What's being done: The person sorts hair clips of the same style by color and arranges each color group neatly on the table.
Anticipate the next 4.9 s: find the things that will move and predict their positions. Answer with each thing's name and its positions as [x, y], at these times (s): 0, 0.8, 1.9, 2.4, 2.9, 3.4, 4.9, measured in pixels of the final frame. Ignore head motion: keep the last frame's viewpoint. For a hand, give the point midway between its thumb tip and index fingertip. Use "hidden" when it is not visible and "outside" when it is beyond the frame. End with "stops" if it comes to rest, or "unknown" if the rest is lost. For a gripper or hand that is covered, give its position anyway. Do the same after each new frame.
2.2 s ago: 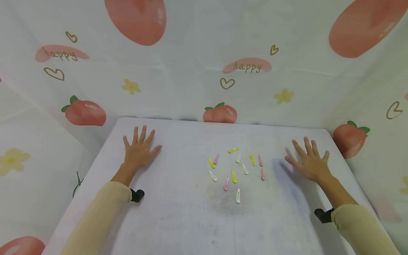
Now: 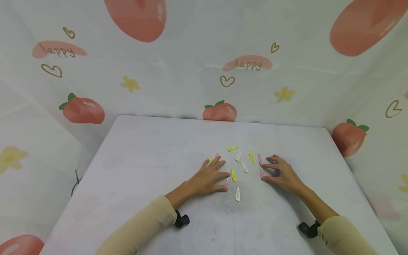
pink hair clip: [227, 182] [197, 164] [179, 157] stops
pink hair clip: [217, 155] [217, 155] [217, 155] [217, 155] [216, 158] [210, 153] [184, 157]
left hand: [227, 185] [196, 165] [179, 157] [210, 157] [217, 158] [208, 154] [183, 158]

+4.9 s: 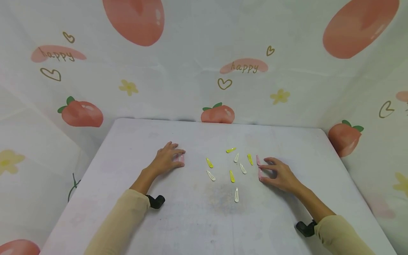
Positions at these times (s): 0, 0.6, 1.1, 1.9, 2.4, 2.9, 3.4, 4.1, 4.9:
pink hair clip: [260, 174] [259, 174] [226, 160] [190, 158] stops
pink hair clip: [258, 160] [258, 160] [258, 160] [258, 160] [258, 160] [258, 160] [258, 160] [258, 160] [225, 149]
right hand: [259, 175] [258, 175] [224, 160] [187, 158] [186, 159] [197, 157] [245, 159] [256, 161] [222, 150]

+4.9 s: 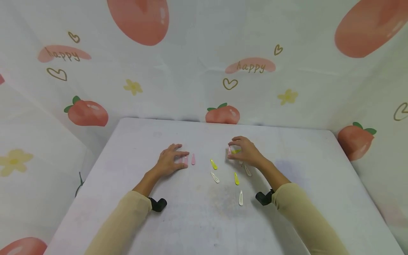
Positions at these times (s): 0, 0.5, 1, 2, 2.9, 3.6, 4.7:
pink hair clip: [229, 151] [205, 158] [200, 159] stops
right hand: [226, 152] [202, 158] [195, 160] [227, 156] [256, 161] [257, 171] [254, 165]

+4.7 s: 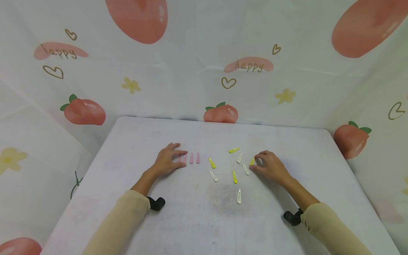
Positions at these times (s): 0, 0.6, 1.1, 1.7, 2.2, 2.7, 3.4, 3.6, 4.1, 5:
yellow hair clip: [212, 163] [212, 163] [212, 163] [212, 163] [212, 163] [212, 163] [212, 163] [212, 163] [191, 164] [177, 174]

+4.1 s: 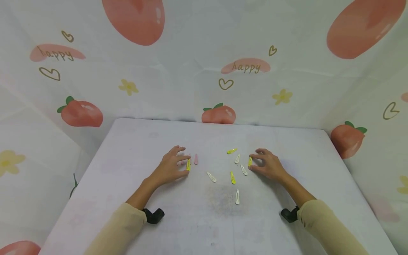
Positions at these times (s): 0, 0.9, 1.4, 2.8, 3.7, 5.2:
yellow hair clip: [189, 165] [175, 175] stops
yellow hair clip: [233, 178] [233, 178] [233, 178] [226, 176] [182, 176] hidden
left hand: [187, 166] [173, 176] [184, 175] [225, 177] [181, 178] [214, 158]

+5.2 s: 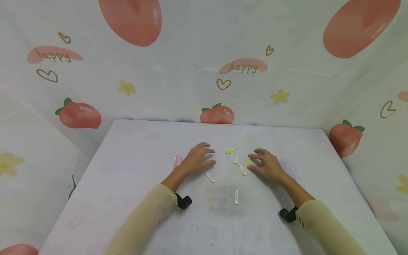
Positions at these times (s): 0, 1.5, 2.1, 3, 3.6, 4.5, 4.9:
yellow hair clip: [230, 151] [231, 151] [223, 151] [190, 172] stops
yellow hair clip: [249, 161] [249, 162] [249, 162] [249, 162] [241, 160] [196, 175] [196, 175]
left hand: [213, 159] [230, 151] [222, 152] [188, 175] stops
right hand: [248, 162] [248, 163] [247, 162] [248, 163] [239, 161] [192, 177] [192, 177]

